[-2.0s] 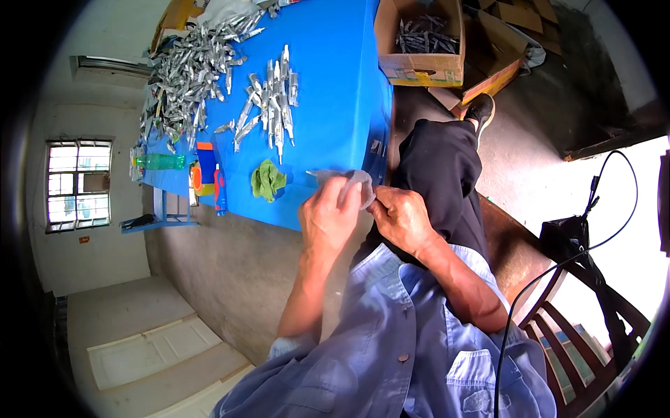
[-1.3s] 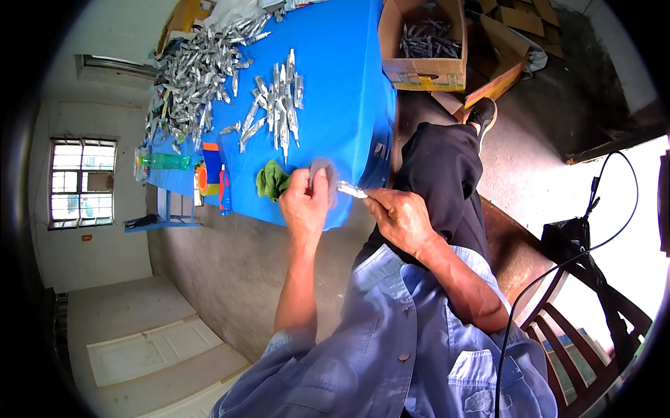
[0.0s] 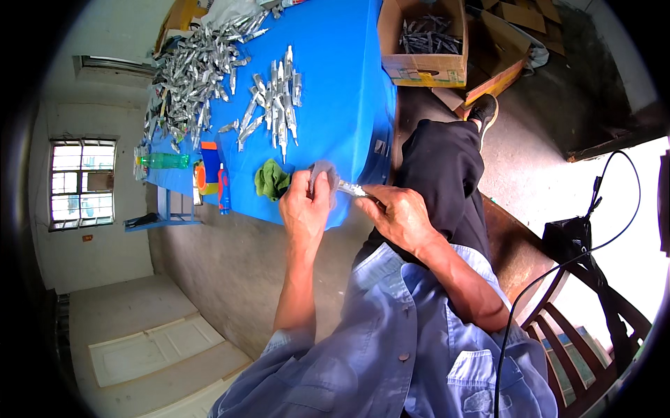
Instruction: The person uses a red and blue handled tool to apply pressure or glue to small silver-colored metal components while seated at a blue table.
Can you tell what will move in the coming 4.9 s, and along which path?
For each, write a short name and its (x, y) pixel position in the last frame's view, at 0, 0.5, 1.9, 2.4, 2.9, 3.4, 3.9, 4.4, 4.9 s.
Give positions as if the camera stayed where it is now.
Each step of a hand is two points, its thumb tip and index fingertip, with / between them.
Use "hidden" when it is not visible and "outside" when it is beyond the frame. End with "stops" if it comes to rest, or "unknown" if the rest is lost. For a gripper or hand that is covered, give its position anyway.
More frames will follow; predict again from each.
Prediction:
silver metal tube with nozzle: (349, 188) (349, 186) (355, 191) (349, 188) (352, 191) (348, 191) (359, 185) (382, 161) (402, 148)
gray cloth: (325, 180) (352, 185) (347, 182) (324, 183) (357, 185) (324, 184) (324, 190) (320, 163) (309, 171)
left hand: (322, 174)/(315, 183) (350, 184)/(342, 187) (344, 180)/(335, 184) (321, 176)/(313, 182) (361, 186)/(350, 186) (323, 183)/(315, 186) (319, 188)/(311, 192) (307, 158)/(304, 153) (322, 144)/(295, 126)
right hand: (364, 204)/(367, 196) (371, 202)/(371, 199) (372, 201)/(369, 193) (370, 200)/(369, 193) (371, 201)/(374, 199) (369, 199)/(368, 196) (381, 191)/(377, 200) (406, 177)/(400, 186) (422, 162)/(418, 177)

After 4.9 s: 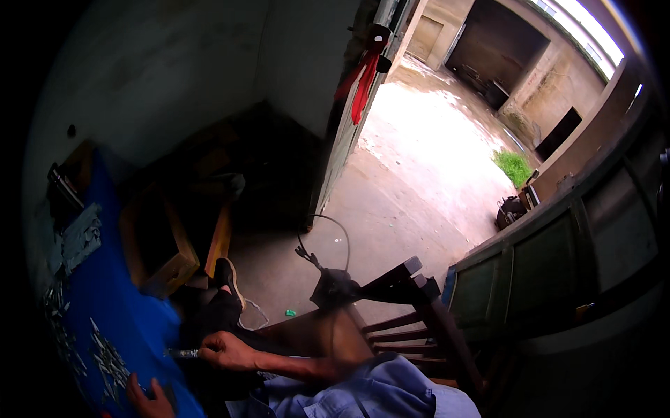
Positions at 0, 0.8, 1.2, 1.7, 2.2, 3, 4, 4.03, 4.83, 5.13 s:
silver metal tube with nozzle: (185, 353) (213, 337) (204, 346) (195, 348) (197, 351) (198, 366) (197, 373) stops
gray cloth: (164, 395) (164, 395) (164, 395) (164, 395) (164, 395) (164, 395) (164, 394) (164, 394) (192, 373) (202, 388)
left hand: (155, 379)/(135, 377) (222, 351)/(214, 347) (211, 357)/(211, 349) (201, 365)/(206, 356) (211, 370)/(216, 368) (218, 382)/(221, 382) (172, 400)/(157, 396) (172, 398)/(156, 394) (191, 376)/(183, 373) (202, 388)/(197, 386)
right hand: (199, 352)/(207, 360) (210, 337)/(210, 339) (203, 352)/(207, 356) (193, 354)/(198, 359) (198, 355)/(198, 356) (201, 372)/(198, 372) (197, 374)/(195, 376) (197, 374)/(195, 376) (204, 379)/(199, 382) (203, 376)/(197, 381)

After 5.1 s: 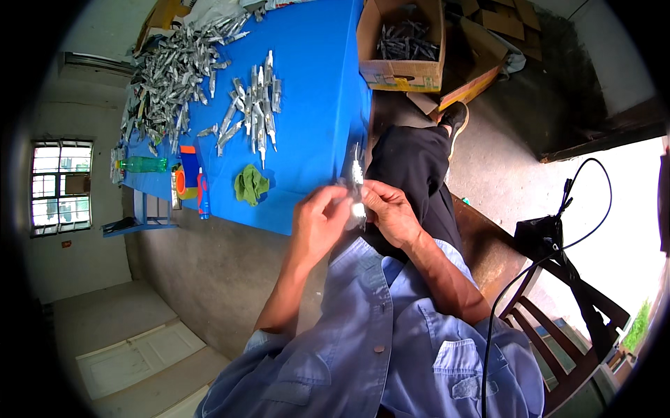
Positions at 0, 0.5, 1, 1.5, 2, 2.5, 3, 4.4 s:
silver metal tube with nozzle: (357, 186) (361, 193) (363, 186) (365, 199) (359, 189) (363, 200) (361, 189) (370, 198)
gray cloth: (350, 201) (356, 186) (366, 222) (355, 181) (355, 212) (355, 181) (365, 229) (378, 188)
left hand: (347, 200)/(344, 193) (348, 186)/(342, 178) (362, 227)/(359, 220) (346, 177)/(341, 171) (356, 217)/(354, 212) (350, 181)/(346, 176) (365, 231)/(362, 224) (365, 179)/(361, 173)

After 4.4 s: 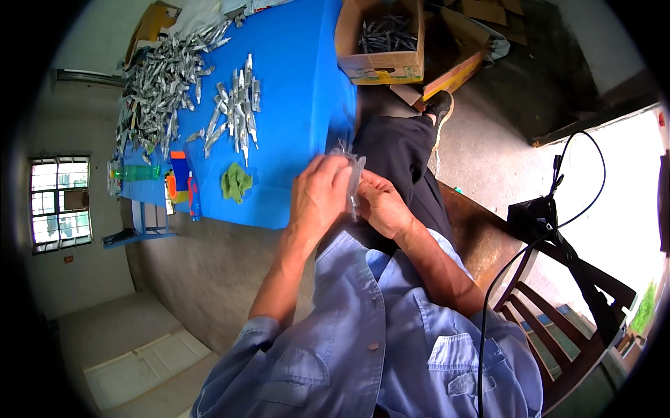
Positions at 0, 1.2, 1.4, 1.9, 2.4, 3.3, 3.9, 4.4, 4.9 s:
silver metal tube with nozzle: (352, 188) (351, 180) (354, 178) (355, 178) (354, 176) (358, 29) hidden hidden hidden
gray cloth: (352, 173) (351, 218) (348, 203) (355, 206) (308, 185) (295, 181) stops
left hand: (344, 168)/(340, 162) (351, 219)/(347, 213) (338, 203)/(335, 197) (356, 212)/(354, 206) (304, 190)/(301, 188) (293, 182)/(288, 181) (290, 184)/(286, 183) (288, 184)/(284, 182) (294, 179)/(289, 178)
right hand: (355, 178)/(338, 175) (358, 174)/(340, 173) (360, 173)/(342, 171) (362, 175)/(343, 173) (362, 172)/(347, 173) (370, 87)/(378, 87) (350, 157)/(342, 141) (351, 159)/(343, 145) (355, 154)/(346, 146)

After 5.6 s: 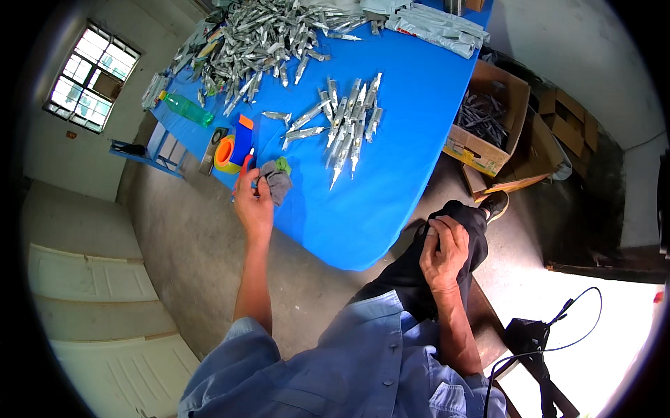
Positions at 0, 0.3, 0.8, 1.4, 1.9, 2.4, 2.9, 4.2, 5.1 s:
gray cloth: (275, 182) (289, 186) (298, 183) (296, 186) stops
black smartphone: (214, 150) (214, 150) (214, 150) (214, 150) (214, 150) (215, 153) (216, 157) (207, 211) (426, 256)
left hand: (263, 180)/(258, 172) (283, 188)/(277, 176) (295, 191)/(291, 180) (294, 199)/(285, 184) (216, 184)/(210, 180) (218, 182)/(201, 161) (218, 185)/(205, 167) (201, 228)/(219, 222) (380, 257)/(429, 267)
right hand: (434, 232)/(434, 222) (435, 231)/(434, 222) (434, 232)/(433, 223) (435, 233)/(434, 224) (438, 232)/(435, 224) (427, 231)/(425, 222) (422, 228)/(420, 220) (433, 228)/(430, 221) (450, 258)/(430, 250)

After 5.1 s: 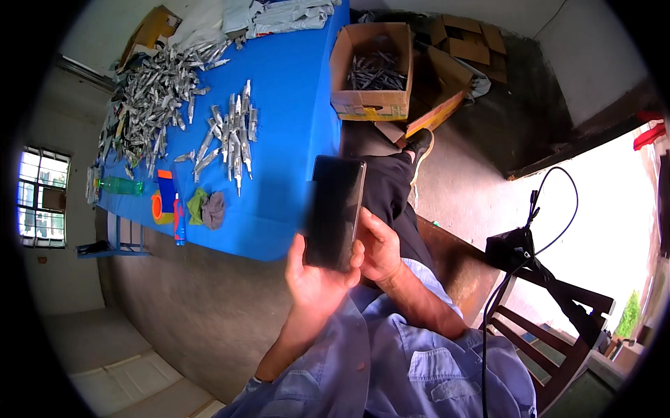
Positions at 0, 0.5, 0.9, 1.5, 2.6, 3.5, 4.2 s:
black smartphone: (335, 213) (345, 210) (349, 210) (352, 210) (353, 211) (356, 212) (350, 212)
left hand: (293, 232)/(344, 222) (303, 230)/(350, 214) (304, 229)/(348, 211) (307, 229)/(351, 210) (313, 234)/(346, 208) (317, 233)/(352, 210) (308, 232)/(352, 215)
right hand: (365, 206)/(341, 207) (372, 204)/(338, 204) (380, 205)/(332, 203) (382, 206)/(333, 203) (400, 207)/(368, 208) (399, 203)/(355, 200) (388, 205)/(352, 209)

